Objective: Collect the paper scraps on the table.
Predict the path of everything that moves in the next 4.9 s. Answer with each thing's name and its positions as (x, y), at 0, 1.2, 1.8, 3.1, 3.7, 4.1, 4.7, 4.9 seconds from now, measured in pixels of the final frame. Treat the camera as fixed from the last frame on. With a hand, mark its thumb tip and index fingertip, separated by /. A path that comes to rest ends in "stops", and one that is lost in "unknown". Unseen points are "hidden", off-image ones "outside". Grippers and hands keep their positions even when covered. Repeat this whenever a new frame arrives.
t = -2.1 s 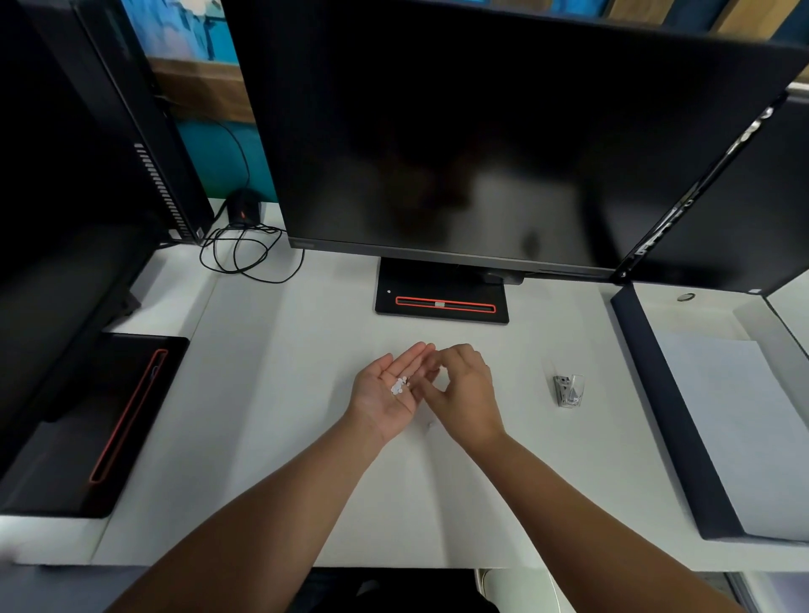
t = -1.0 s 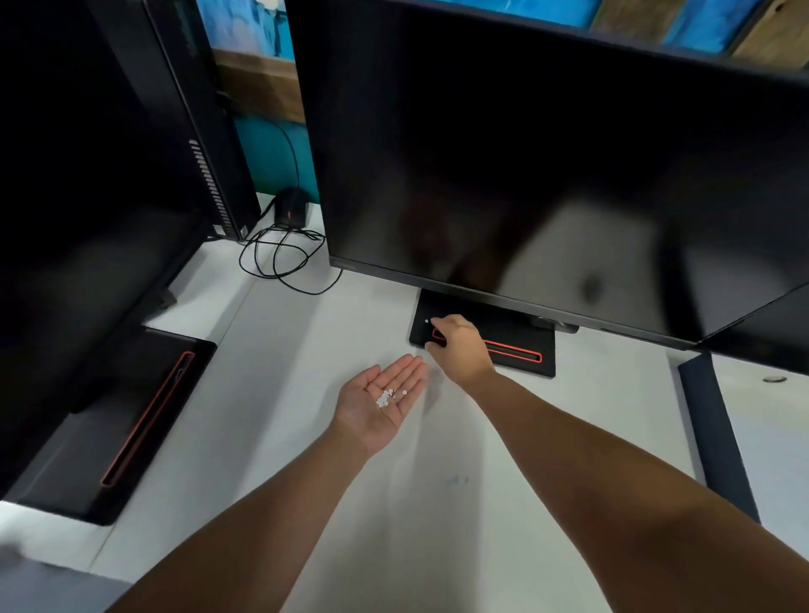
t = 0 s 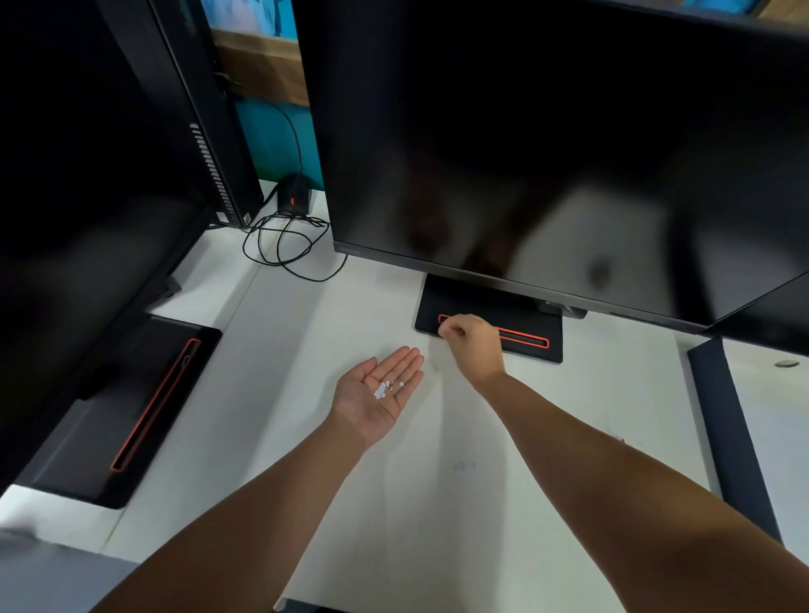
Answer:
pile of white paper scraps: (383, 389) (397, 419) (394, 449) (400, 461) (405, 463) (403, 461) (396, 450) (398, 451)
left hand: (384, 361)/(415, 356) (399, 387)/(426, 383) (399, 418)/(435, 417) (406, 428)/(444, 428) (414, 431)/(454, 428) (410, 429)/(449, 424) (401, 417)/(440, 416) (404, 417)/(443, 416)
right hand: (450, 328)/(441, 332) (409, 413)/(398, 418) (492, 455)/(477, 448) (480, 462)/(474, 469) (423, 469)/(409, 458) (422, 474)/(409, 467) (503, 490)/(498, 494) (486, 478)/(477, 484)

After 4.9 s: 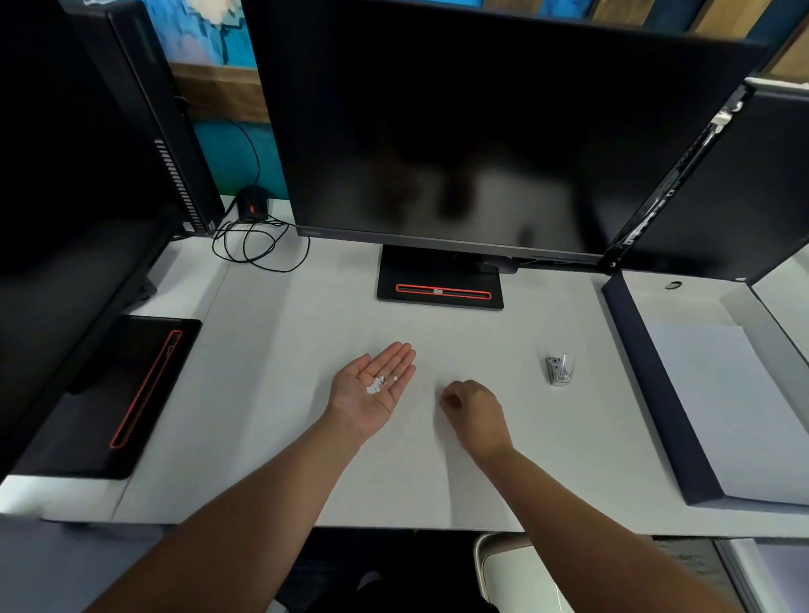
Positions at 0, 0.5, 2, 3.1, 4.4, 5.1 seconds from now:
right hand: (453, 402)/(446, 409) (444, 400)/(439, 407) (419, 366)/(406, 358) (446, 398)/(440, 403) (399, 383)/(389, 387) (448, 384)/(428, 375)

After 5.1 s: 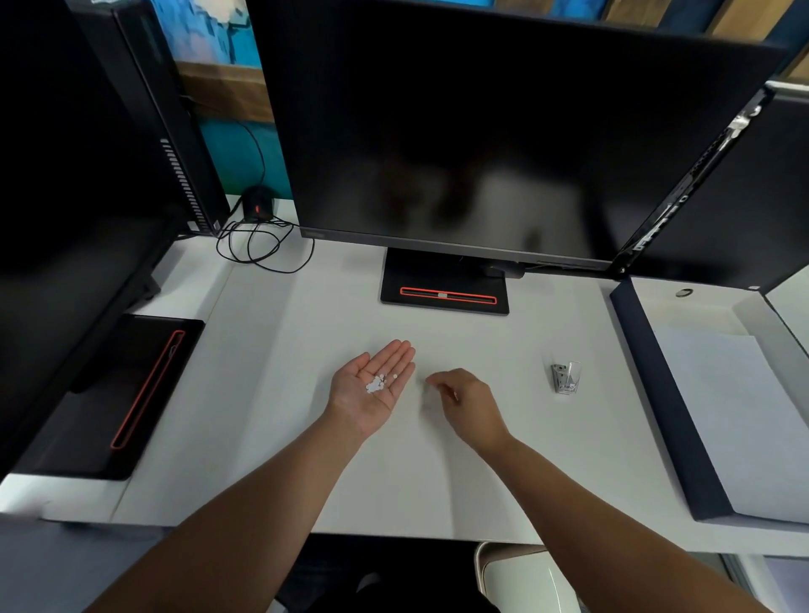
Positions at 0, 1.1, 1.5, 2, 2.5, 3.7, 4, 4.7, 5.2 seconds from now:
pile of white paper scraps: (375, 384) (378, 385) (375, 385) (381, 389) (378, 386) (383, 387) (386, 397) (389, 396) (383, 393)
left hand: (377, 358)/(406, 349) (379, 358)/(410, 351) (376, 359)/(407, 351) (382, 363)/(413, 351) (377, 358)/(408, 350) (383, 360)/(414, 352) (385, 370)/(416, 361) (389, 368)/(421, 359) (385, 363)/(415, 356)
right hand: (451, 390)/(430, 381) (441, 425)/(440, 430) (428, 391)/(426, 399) (399, 394)/(391, 392) (445, 377)/(424, 366) (460, 429)/(434, 412) (439, 402)/(420, 399) (412, 389)/(404, 391) (464, 440)/(436, 420)

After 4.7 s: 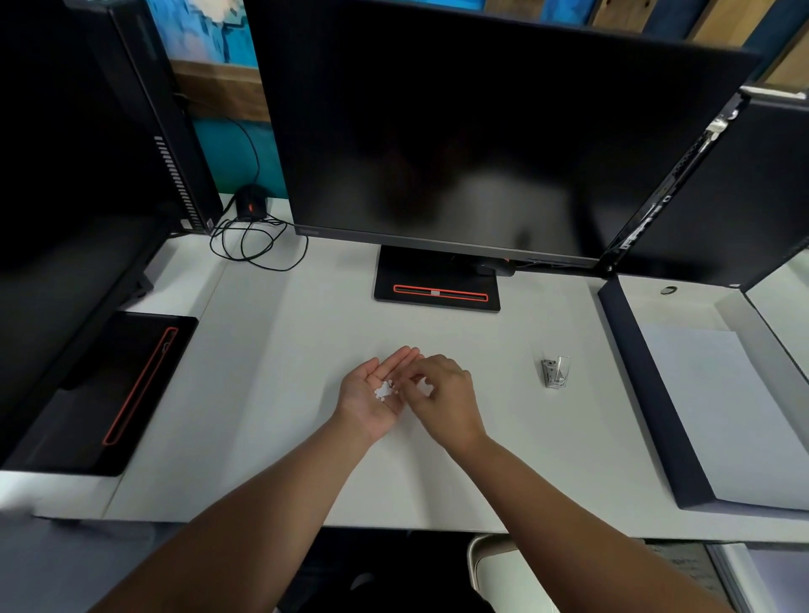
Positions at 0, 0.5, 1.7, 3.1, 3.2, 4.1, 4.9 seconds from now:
pile of white paper scraps: (383, 391) (377, 387) (390, 390) (385, 380) (387, 380) (400, 400) (378, 388)
left hand: (384, 363)/(415, 354) (379, 359)/(409, 351) (389, 362)/(421, 354) (385, 354)/(416, 346) (387, 354)/(418, 347) (398, 373)/(431, 365) (378, 362)/(408, 354)
right hand: (406, 383)/(399, 385) (458, 434)/(430, 414) (428, 388)/(414, 385) (465, 444)/(432, 413) (463, 444)/(434, 413) (426, 392)/(412, 388) (468, 444)/(433, 416)

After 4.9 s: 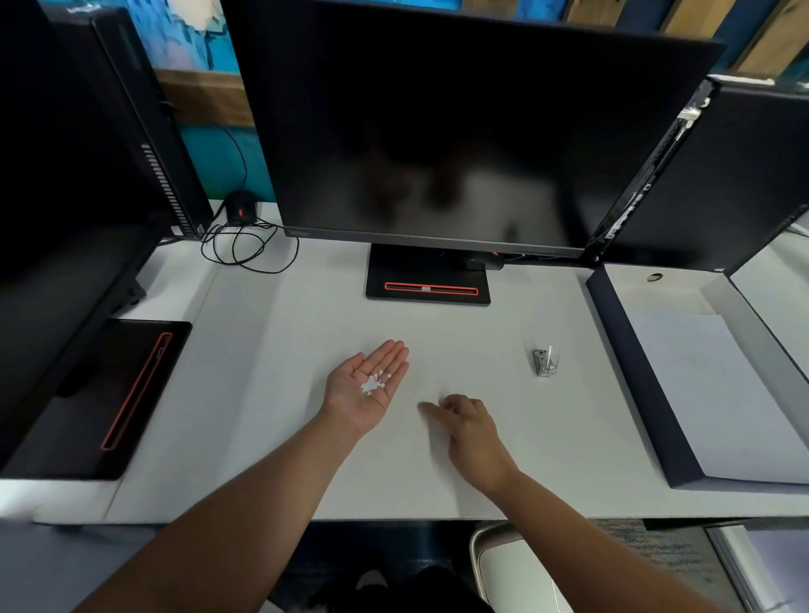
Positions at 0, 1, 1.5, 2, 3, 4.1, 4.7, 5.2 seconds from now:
pile of white paper scraps: (372, 383) (404, 424) (391, 429) (377, 422) (388, 424) (398, 425) (388, 425) (389, 418)
left hand: (370, 357)/(400, 349) (396, 397)/(428, 384) (383, 401)/(412, 387) (369, 396)/(398, 380) (381, 396)/(411, 381) (393, 399)/(424, 381) (381, 395)/(411, 382) (381, 391)/(411, 375)
right hand: (462, 433)/(427, 408) (430, 421)/(414, 418) (452, 410)/(434, 396) (466, 443)/(431, 399) (442, 437)/(432, 430) (415, 420)/(413, 423) (474, 421)/(452, 402) (474, 425)/(444, 398)

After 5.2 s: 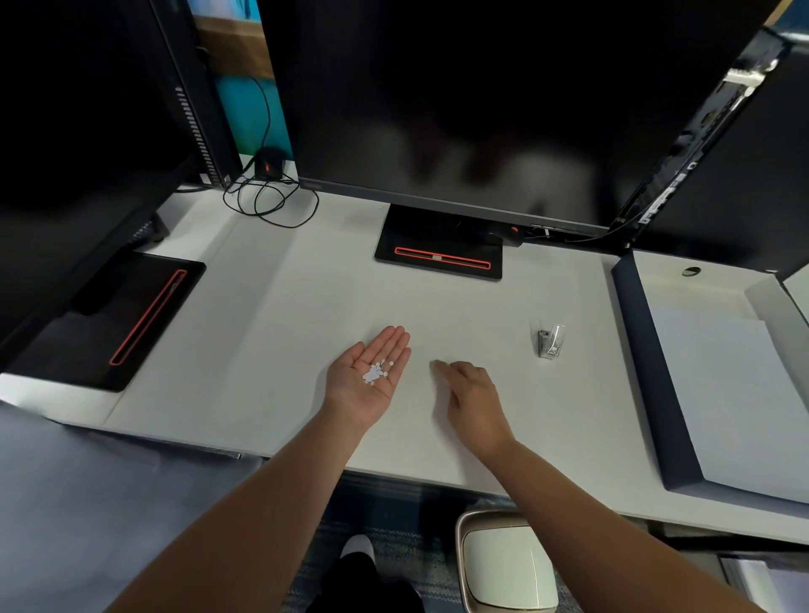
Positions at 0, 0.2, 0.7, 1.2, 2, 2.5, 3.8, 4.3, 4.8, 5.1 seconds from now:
pile of white paper scraps: (374, 373) (376, 371) (375, 374) (381, 378) (385, 384) (370, 374) (371, 382) (376, 381) (384, 386) (388, 391)
left hand: (370, 345)/(401, 334) (372, 344)/(402, 332) (372, 347)/(404, 335) (376, 351)/(408, 340) (381, 356)/(413, 346) (366, 347)/(398, 336) (368, 354)/(399, 344) (372, 355)/(404, 345) (381, 360)/(413, 351) (385, 362)/(417, 353)
right hand: (462, 394)/(436, 364) (454, 387)/(427, 366) (451, 411)/(421, 387) (458, 408)/(424, 390) (425, 366)/(418, 365) (459, 425)/(424, 389) (457, 394)/(435, 371) (452, 403)/(425, 369) (425, 389)/(410, 384) (407, 386)/(400, 386)

